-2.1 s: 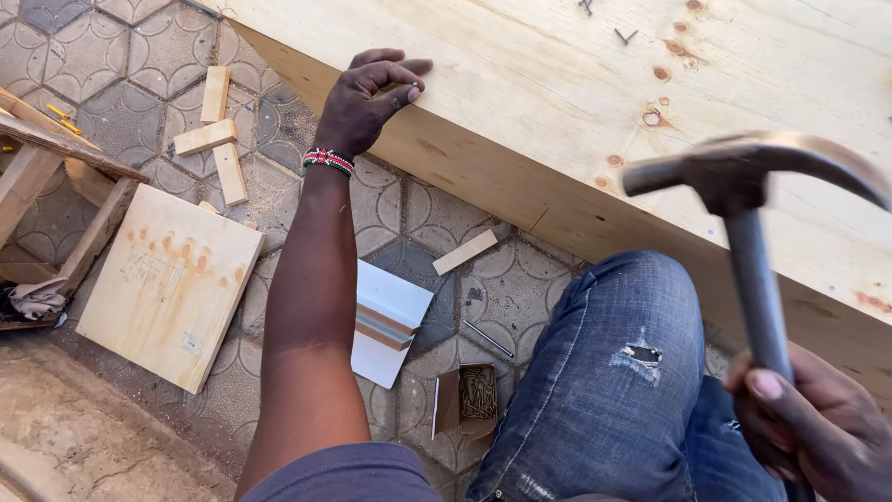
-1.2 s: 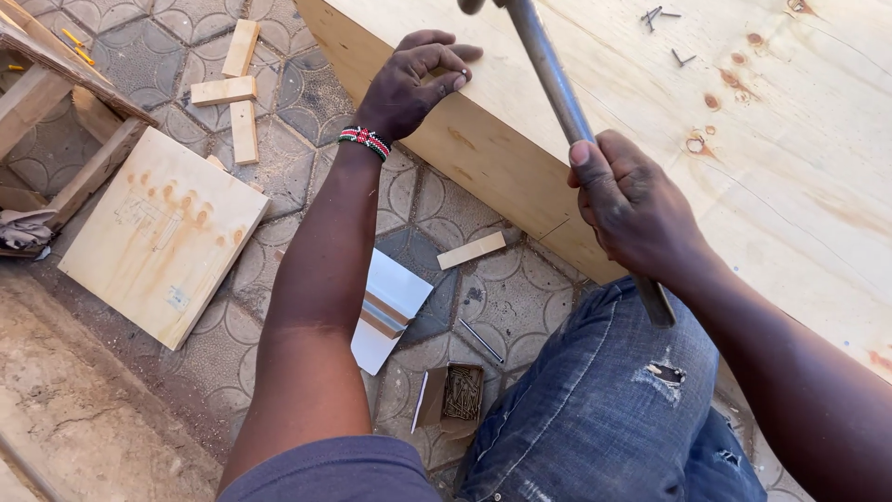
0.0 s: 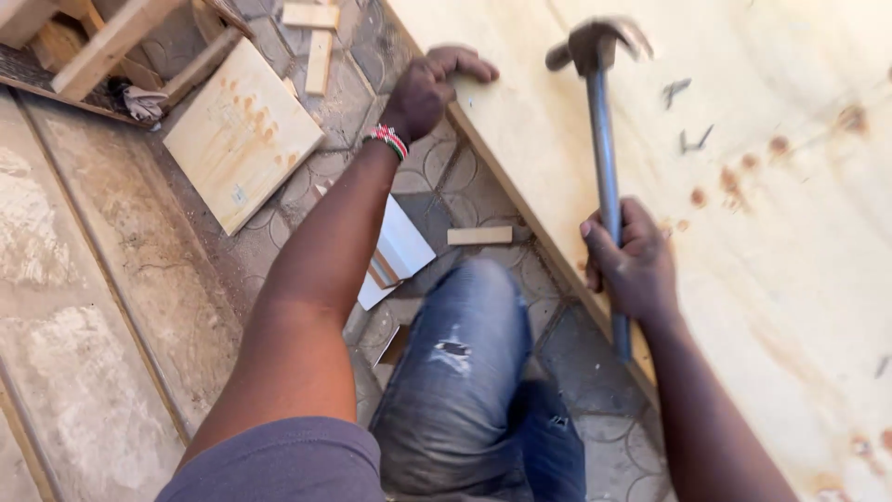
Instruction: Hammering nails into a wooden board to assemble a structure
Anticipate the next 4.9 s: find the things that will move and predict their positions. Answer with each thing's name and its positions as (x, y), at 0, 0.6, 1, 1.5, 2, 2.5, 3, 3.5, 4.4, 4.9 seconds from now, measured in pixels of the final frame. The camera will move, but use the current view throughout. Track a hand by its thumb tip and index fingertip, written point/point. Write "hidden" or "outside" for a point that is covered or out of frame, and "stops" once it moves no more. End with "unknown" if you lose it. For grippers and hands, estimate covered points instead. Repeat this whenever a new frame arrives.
steel claw hammer: (605, 160) (594, 165) (584, 161) (563, 151) (536, 149) (548, 164) (508, 177) (600, 280) (677, 378) (667, 338)
small steel nail: hidden hidden hidden hidden hidden hidden hidden (646, 95) (518, 92) (445, 91)
left hand: (445, 98)/(485, 79) (465, 55)/(482, 47) (451, 25)/(400, 46) (440, 27)/(400, 29) (433, 24)/(395, 20) (432, 23)/(392, 19) (433, 23)/(393, 19) (515, 27)/outside (670, 66)/(663, 67) (453, 100)/(454, 90)
right hand: (585, 226)/(596, 232) (573, 216)/(581, 226) (562, 216)/(570, 227) (551, 207)/(558, 230) (535, 204)/(522, 248) (534, 222)/(537, 258) (515, 205)/(549, 238) (605, 305)/(601, 359) (662, 419)/(637, 461) (661, 369)/(654, 417)

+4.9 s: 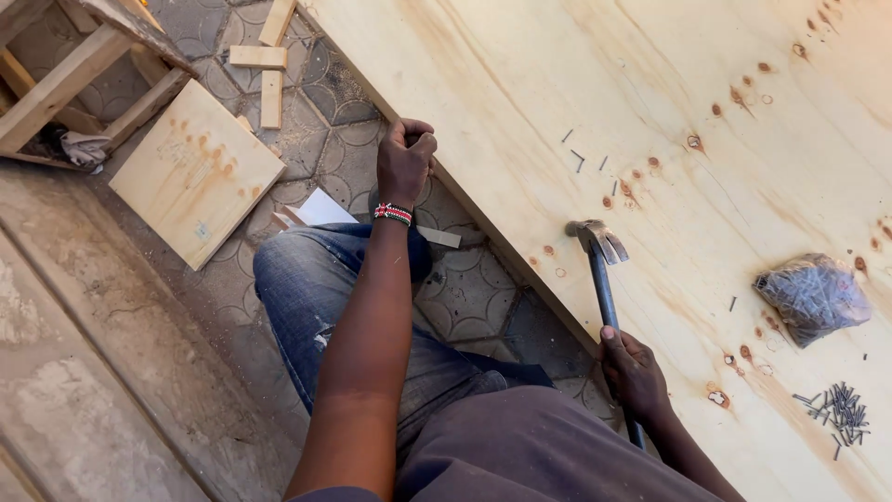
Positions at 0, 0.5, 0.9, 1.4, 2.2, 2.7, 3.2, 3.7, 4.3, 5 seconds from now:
steel claw hammer: (606, 304) (590, 286) (586, 281) (534, 253) (549, 223) (562, 216) (537, 235) (607, 321) (659, 361) (597, 303)
small steel nail: (426, 137) (463, 185) (473, 192) (476, 190) (473, 190) hidden hidden hidden hidden hidden
small steel nail: hidden hidden hidden hidden hidden hidden (584, 216) (584, 216) (551, 221) (510, 227)
left hand: (430, 141)/(430, 133) (463, 183)/(464, 177) (473, 191)/(477, 184) (474, 187)/(477, 182) (476, 193)/(478, 183) (446, 207)/(457, 155) (444, 199)/(455, 153) (556, 208)/(569, 202) (580, 215)/(588, 200) (508, 225)/(512, 218)
right hand: (605, 327)/(605, 362) (594, 311)/(583, 340) (592, 306)/(579, 335) (542, 275)/(535, 305) (563, 259)/(551, 291) (573, 253)/(562, 286) (545, 259)/(552, 292) (615, 345)/(601, 375) (658, 392)/(623, 415) (607, 330)/(585, 358)

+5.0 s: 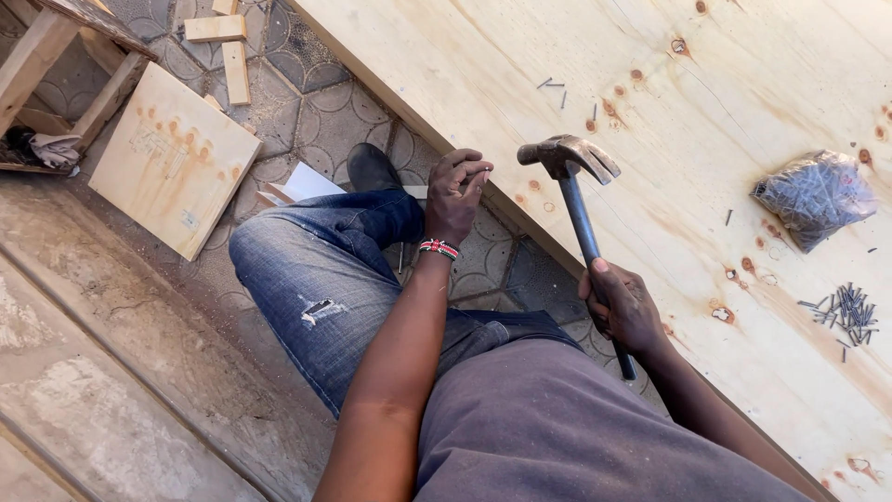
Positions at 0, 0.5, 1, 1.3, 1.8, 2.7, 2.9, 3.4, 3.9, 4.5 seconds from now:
steel claw hammer: (585, 237) (561, 226) (547, 231) (595, 212) (575, 226) (579, 260) (598, 269) (597, 266) (605, 270) (612, 269)
small steel nail: (555, 85) (555, 85) (555, 85) (555, 85) (555, 85) hidden hidden hidden (498, 156) (537, 213)
left hand: (486, 169)/(490, 162) (488, 168)/(492, 162) (487, 172)/(488, 167) (487, 173)/(492, 159) (463, 191)/(457, 130) (482, 130)/(485, 116) (488, 124)/(484, 124) (483, 119)/(486, 116) (501, 157)/(502, 154) (533, 213)/(539, 205)
right hand: (598, 263)/(579, 294) (576, 250)/(563, 288) (560, 253)/(562, 291) (607, 246)/(580, 279) (585, 246)/(572, 275) (592, 279)/(589, 315) (614, 294)/(604, 330) (611, 290)/(601, 329) (619, 290)/(600, 321) (628, 297)/(608, 325)

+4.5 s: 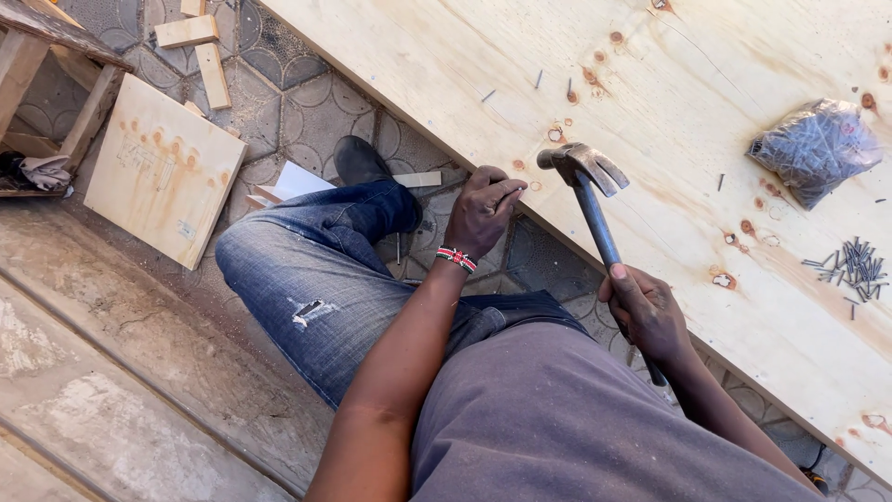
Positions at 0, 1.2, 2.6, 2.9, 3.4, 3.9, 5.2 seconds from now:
steel claw hammer: (602, 240) (632, 270) (606, 273) (655, 297) (579, 260) (660, 320) (653, 386)
small steel nail: (488, 96) (488, 96) (488, 96) (493, 96) (501, 97) (616, 208) (616, 262)
left hand: (518, 189)/(524, 180) (511, 199)/(520, 168) (489, 108)/(484, 93) (491, 98)/(480, 87) (498, 101)/(501, 95) (607, 212)/(622, 204) (617, 263)/(612, 259)
right hand: (620, 267)/(602, 298) (634, 296)/(622, 320) (618, 298)/(617, 338) (662, 325)/(635, 355) (594, 288)/(593, 319) (664, 345)/(640, 374) (639, 385)/(618, 403)

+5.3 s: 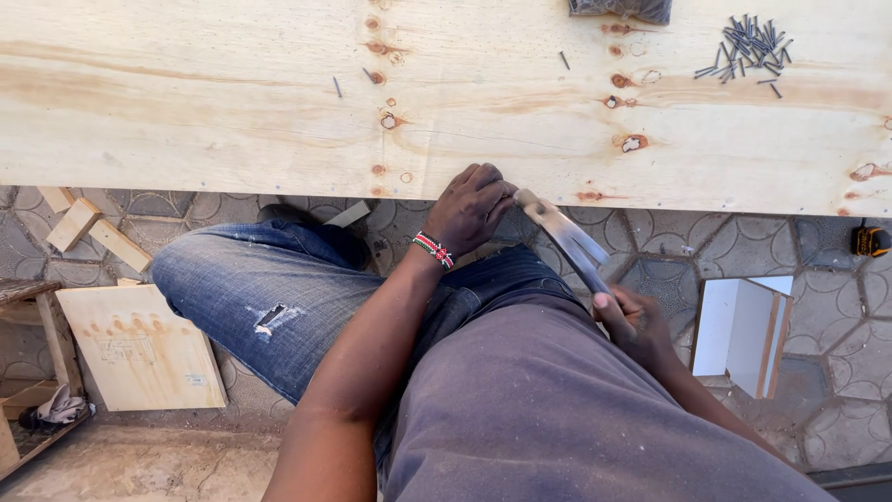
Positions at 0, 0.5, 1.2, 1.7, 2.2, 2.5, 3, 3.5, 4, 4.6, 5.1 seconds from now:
steel claw hammer: (585, 268) (586, 257) (624, 265) (588, 239) (593, 227) (590, 212) (486, 189) (178, 194) outside (2, 208) (24, 205)
small steel nail: (336, 86) (336, 86) (336, 86) (336, 86) (233, 119) (174, 138) (82, 168) (14, 164) (24, 160) (19, 165) (31, 163)
left hand: (516, 199)/(510, 196) (505, 209)/(519, 163) (479, 202)/(505, 145) (352, 122)/(342, 102) (347, 74)/(348, 73) (337, 77)/(325, 73) (89, 171)/(79, 156) (22, 166)/(13, 156) (26, 165)/(22, 156) (23, 170)/(20, 160) (30, 166)/(30, 161)
right hand: (601, 293)/(592, 310) (601, 280)/(593, 305) (611, 285)/(611, 290) (603, 261)/(621, 294) (607, 253)/(627, 286) (604, 240)/(629, 267) (511, 216)/(539, 247) (204, 211)/(258, 237) outside/(57, 248) (17, 207)/(82, 234) (40, 203)/(103, 223)

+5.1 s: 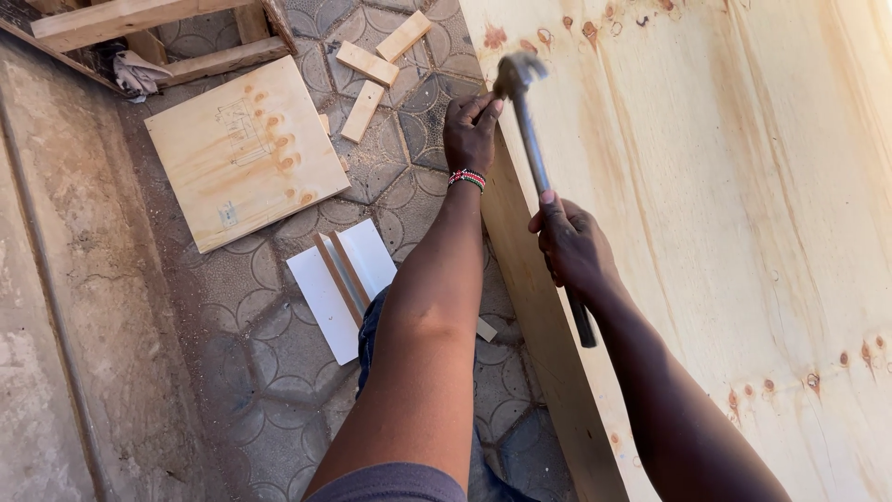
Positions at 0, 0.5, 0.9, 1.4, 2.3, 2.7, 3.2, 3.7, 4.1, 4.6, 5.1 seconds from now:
steel claw hammer: (538, 170) (547, 166) (538, 172) (568, 195) (586, 132) (568, 134) (569, 142) (583, 224) (637, 456) outside outside
small steel nail: (704, 398) (704, 398) (704, 398) (704, 398) (704, 398) (704, 398) (704, 398) (704, 398) (704, 398) (693, 377) (684, 359)
left hand: (498, 101)/(494, 92) (497, 101)/(499, 93) (498, 103)/(492, 94) (480, 67)/(480, 61) (490, 48)/(469, 76) (492, 48)/(488, 72) (498, 49)/(487, 77) (510, 41)/(497, 69) (626, 156)/(632, 146) (672, 375)/(683, 385) (660, 364)/(660, 366)
right hand: (549, 187)/(535, 232) (556, 177)/(539, 225) (545, 186)/(530, 225) (570, 217)/(548, 254) (587, 186)/(551, 219) (581, 170)/(547, 212) (582, 177)/(562, 223) (592, 244)/(584, 284) (637, 485)/outside outside outside

